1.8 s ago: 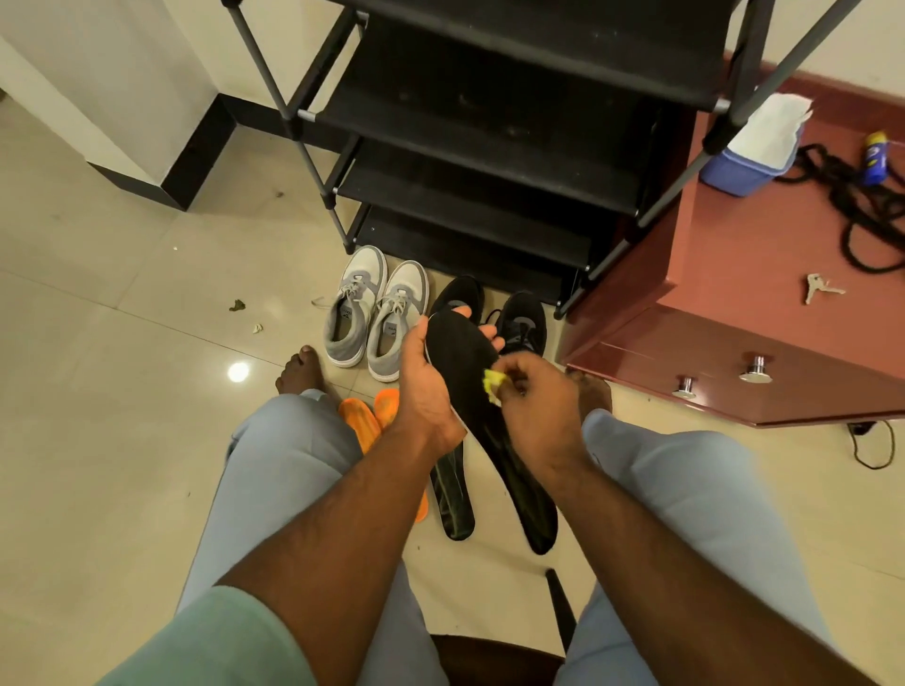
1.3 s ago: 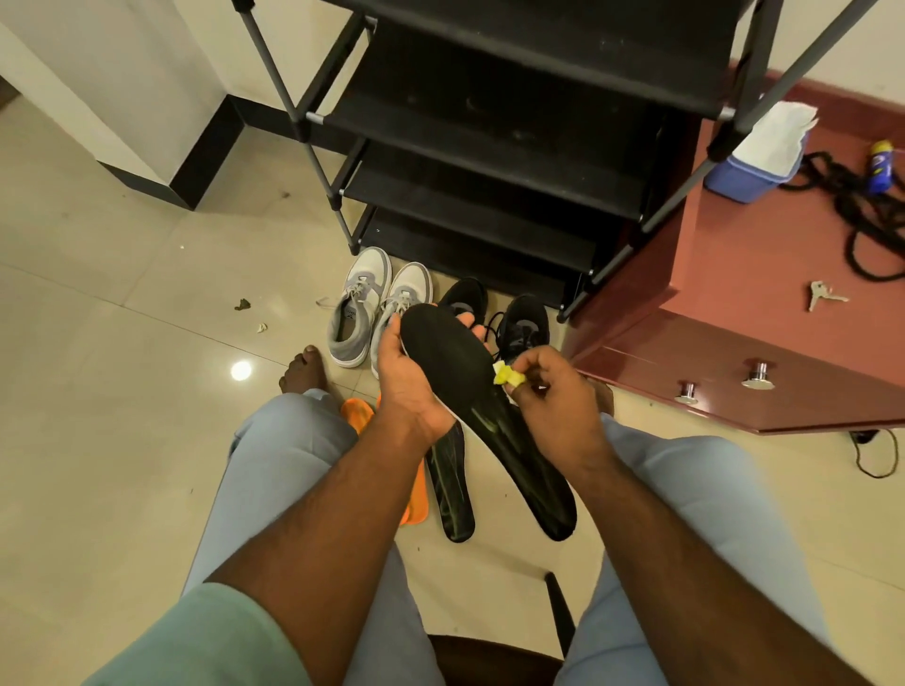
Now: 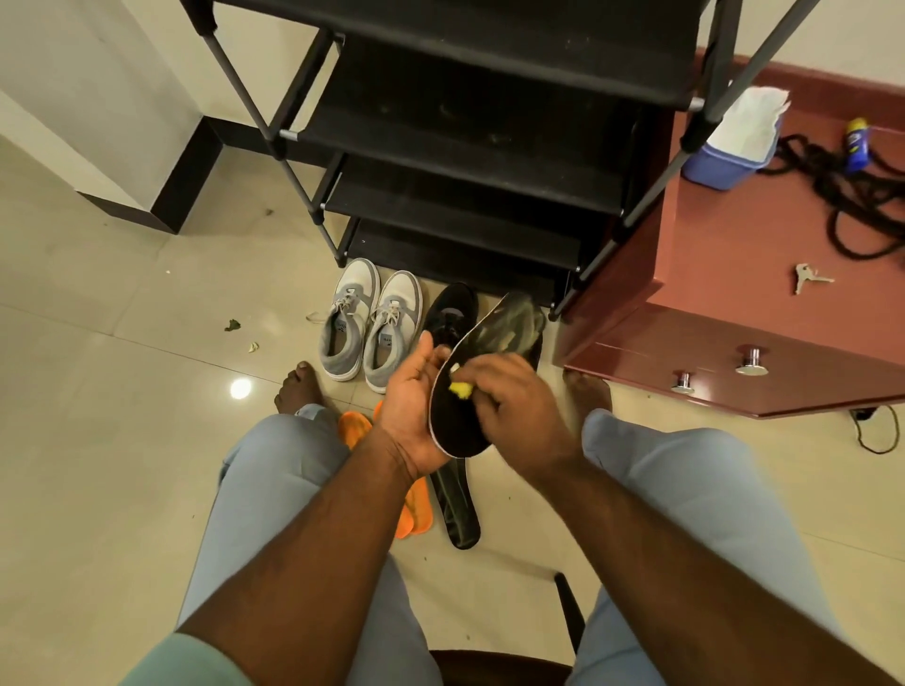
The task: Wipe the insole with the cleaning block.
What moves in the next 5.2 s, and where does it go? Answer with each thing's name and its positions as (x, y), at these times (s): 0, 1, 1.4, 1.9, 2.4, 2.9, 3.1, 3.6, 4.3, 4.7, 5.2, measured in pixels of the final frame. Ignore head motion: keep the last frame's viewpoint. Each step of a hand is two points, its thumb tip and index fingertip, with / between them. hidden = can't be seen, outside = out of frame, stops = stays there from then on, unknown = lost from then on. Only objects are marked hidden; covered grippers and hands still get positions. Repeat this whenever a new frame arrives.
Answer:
black insole: (485, 371) (514, 380) (466, 342) (478, 362) (476, 374) (478, 394) (483, 400) (491, 419) (485, 408) stops
small yellow and white cleaning block: (461, 388) (473, 347) (454, 437) (448, 415) (455, 400) (457, 422) (462, 419) (482, 390) (474, 433) (484, 420) (496, 406)
left hand: (437, 335)/(475, 352) (456, 358)/(526, 366) (424, 337)/(490, 352) (428, 335)/(500, 354) (444, 342)/(502, 361) (449, 344)/(508, 370) (439, 342)/(518, 372) (457, 354)/(526, 385) (445, 351)/(519, 384) (446, 352)/(515, 382) (447, 356)/(511, 375)
right hand: (480, 389)/(457, 377) (490, 353)/(474, 345) (471, 441)/(443, 427) (470, 428)/(448, 418) (475, 407)/(456, 397) (477, 430)/(458, 419) (478, 422)/(461, 414) (496, 409)/(484, 394) (486, 449)/(470, 440) (503, 453)/(489, 443) (516, 421)/(500, 414)

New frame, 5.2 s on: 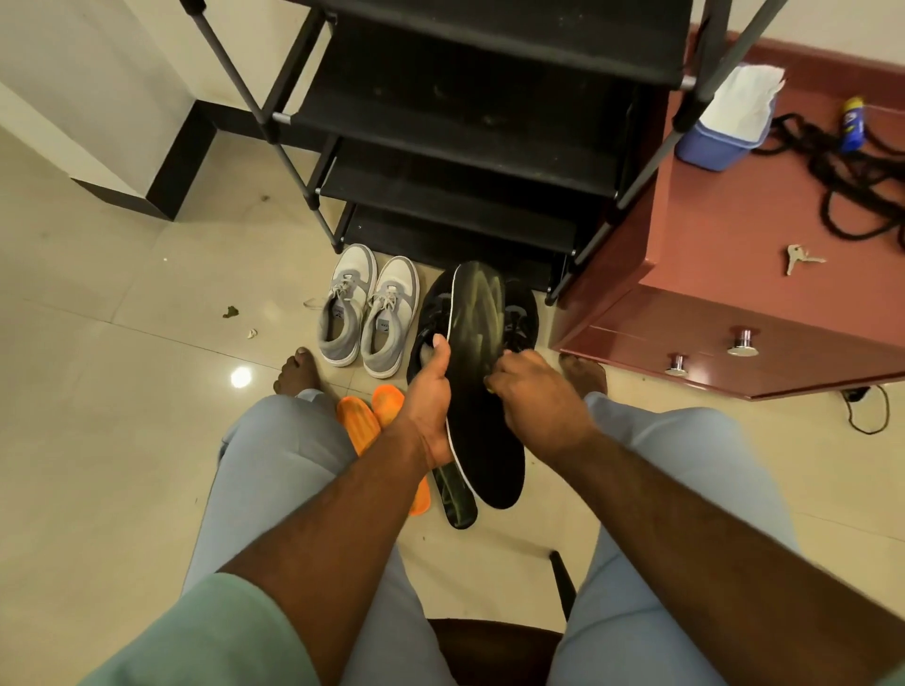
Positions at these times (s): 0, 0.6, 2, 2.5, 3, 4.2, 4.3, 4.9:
black insole: (479, 385) (484, 399) (474, 392) (470, 394) (475, 393) (489, 418) (484, 419) (485, 430)
small yellow and white cleaning block: (489, 386) (502, 355) (482, 368) (448, 373) (448, 372) (492, 354) (493, 354) (495, 376)
left hand: (441, 338)/(504, 357) (457, 338)/(512, 362) (411, 315)/(503, 338) (414, 322)/(501, 343) (426, 326)/(503, 345) (451, 337)/(516, 362) (446, 336)/(506, 360) (452, 335)/(507, 363)
right hand: (508, 401)/(493, 394) (513, 358)/(496, 348) (493, 380)/(477, 367) (463, 389)/(451, 391) (460, 390)/(448, 388) (506, 378)/(495, 366) (507, 381)/(495, 363) (518, 408)/(500, 392)

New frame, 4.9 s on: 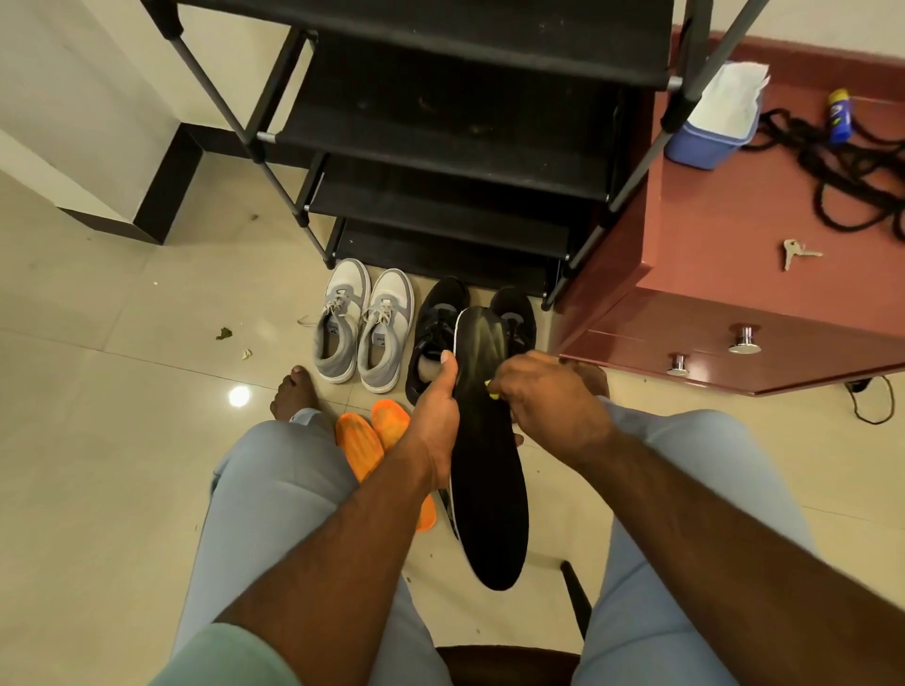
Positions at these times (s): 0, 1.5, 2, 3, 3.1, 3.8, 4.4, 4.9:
black insole: (486, 446) (504, 464) (495, 458) (491, 467) (490, 467) (489, 484) (492, 502) (489, 503)
small yellow and white cleaning block: (493, 389) (479, 360) (469, 368) (466, 360) (462, 377) (465, 396) (482, 365) (486, 374)
left hand: (447, 350)/(505, 375) (460, 355)/(524, 379) (438, 350)/(516, 365) (447, 352)/(511, 369) (452, 354)/(501, 364) (433, 347)/(482, 337) (451, 355)/(513, 370) (455, 351)/(505, 366)
right hand: (519, 421)/(500, 406) (491, 372)/(477, 361) (485, 376)/(466, 373) (482, 369)/(465, 356) (480, 387)/(460, 374) (483, 406)/(463, 398) (496, 377)/(481, 369) (496, 369)/(478, 361)

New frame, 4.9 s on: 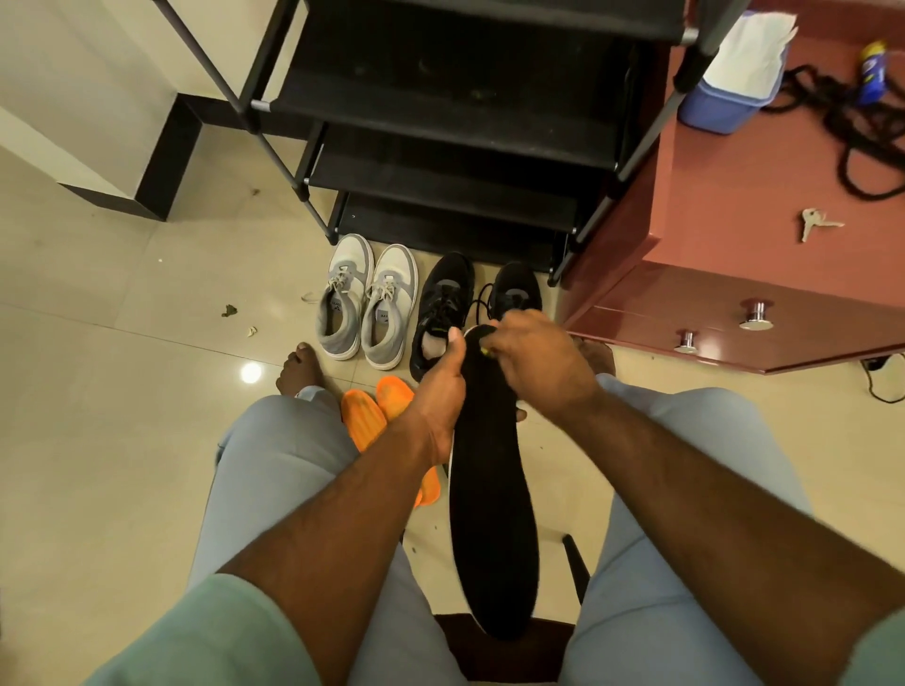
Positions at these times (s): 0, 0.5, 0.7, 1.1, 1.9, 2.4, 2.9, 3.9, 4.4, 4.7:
black insole: (488, 478) (486, 477) (486, 488) (487, 474) (500, 466) (461, 416) (518, 368) (489, 316) (490, 317) (479, 297)
small yellow and white cleaning block: (486, 349) (490, 358) (501, 327) (492, 349) (484, 333) (484, 394) (506, 331) (443, 378) stops
left hand: (455, 326)/(507, 342) (461, 329)/(505, 354) (471, 338)/(515, 362) (456, 329)/(502, 355) (440, 327)/(490, 341) (394, 308)/(445, 306) (429, 319)/(441, 332) (445, 331)/(470, 304) (414, 320)/(469, 310) (408, 319)/(454, 303)
right hand: (496, 345)/(478, 337) (498, 354)/(481, 350) (515, 322)/(501, 319) (501, 343)/(485, 332) (492, 328)/(477, 316) (478, 386)/(473, 378) (510, 330)/(494, 321) (457, 381)/(438, 370) (448, 381)/(428, 369) (450, 383)/(432, 369)

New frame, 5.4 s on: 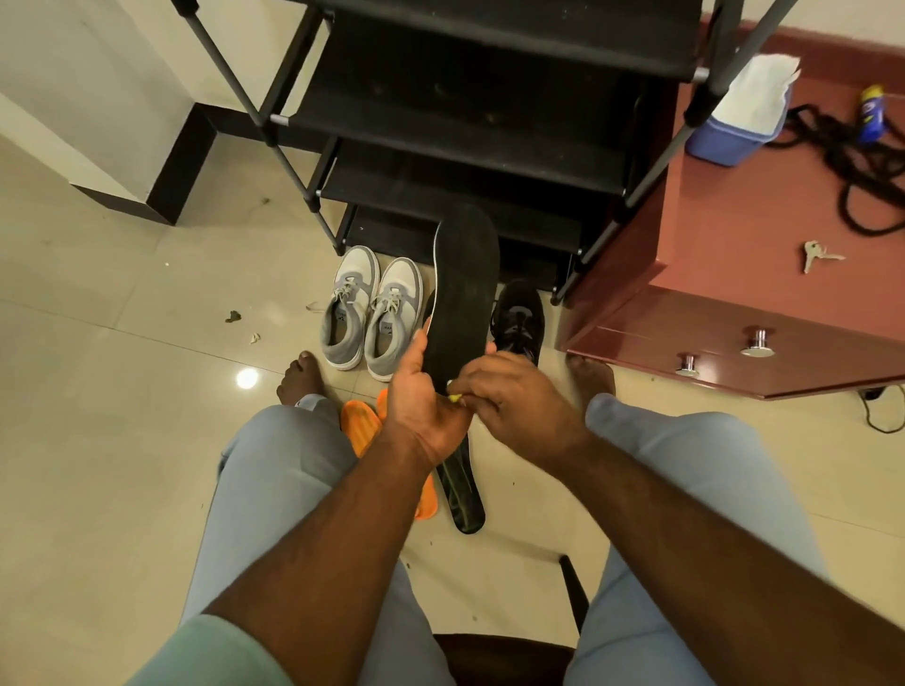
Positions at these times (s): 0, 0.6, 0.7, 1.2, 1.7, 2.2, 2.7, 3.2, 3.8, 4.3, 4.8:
black insole: (461, 303) (459, 312) (464, 305) (465, 324) (473, 325) (486, 349) (482, 342) (462, 337) (459, 345) (472, 345) (467, 386)
small yellow and white cleaning block: (455, 395) (472, 394) (481, 374) (463, 394) (447, 420) (466, 380) (468, 413) (467, 377) (458, 412) (468, 418) (475, 396)
left hand: (423, 336)/(476, 339) (443, 351)/(477, 337) (436, 331)/(483, 332) (440, 335)/(495, 340) (434, 324)/(504, 341) (453, 344)/(522, 373) (455, 337)/(511, 353) (433, 328)/(505, 351) (428, 329)/(494, 341) (430, 328)/(512, 348) (423, 311)/(506, 335)
right hand: (465, 406)/(450, 397) (480, 399)/(466, 391) (490, 380)/(476, 370) (485, 406)/(465, 398) (470, 429)/(457, 434) (480, 389)/(469, 387) (472, 414)/(455, 391) (469, 388)/(466, 355) (483, 423)/(463, 405) (491, 434)/(468, 418) (498, 418)/(480, 398)

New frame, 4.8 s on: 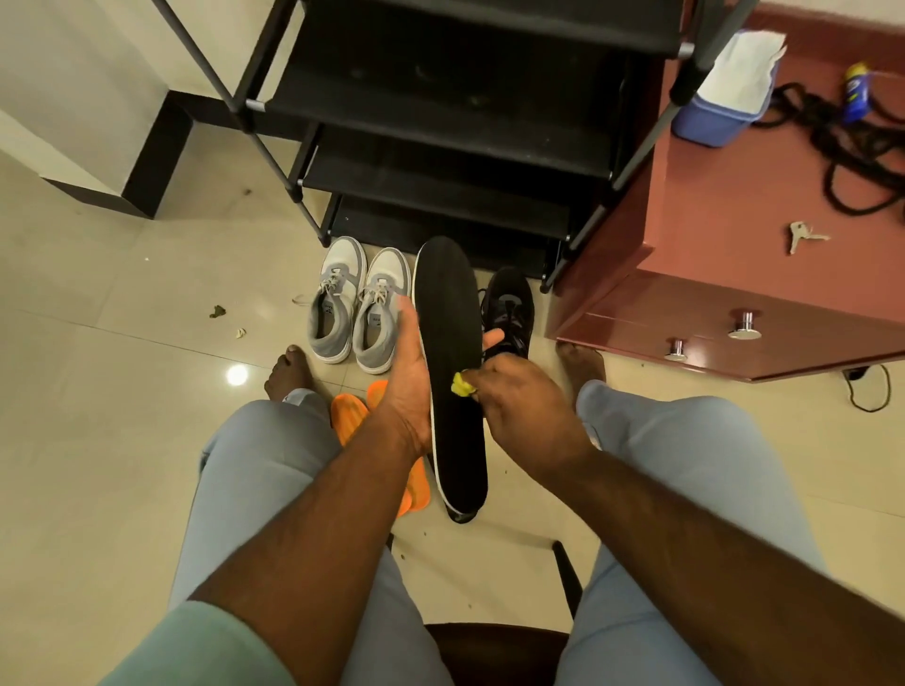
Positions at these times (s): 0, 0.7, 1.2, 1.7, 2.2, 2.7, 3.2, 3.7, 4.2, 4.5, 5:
black insole: (454, 375) (454, 377) (472, 390) (479, 418) (479, 418) (456, 417) (471, 432) (490, 447) (485, 451) (491, 452) (492, 456)
small yellow and white cleaning block: (462, 385) (471, 391) (481, 367) (482, 363) (482, 360) (463, 436) (462, 412) (468, 387) (471, 415) (471, 386) (483, 355)
left hand: (406, 300)/(493, 322) (409, 319)/(495, 329) (425, 325)/(504, 339) (423, 312)/(509, 334) (425, 320)/(499, 332) (404, 312)/(461, 319) (411, 321)/(493, 341) (439, 335)/(510, 360) (451, 339)/(506, 358) (455, 339)/(514, 351) (454, 329)/(525, 355)
right hand: (486, 406)/(468, 386) (476, 387)/(473, 381) (486, 364)/(488, 365) (487, 359)/(489, 358) (485, 361)/(484, 353) (463, 434)/(458, 429) (458, 409)/(457, 404) (464, 382)/(468, 382) (464, 410)/(470, 411) (468, 376)/(474, 380) (483, 345)/(486, 349)

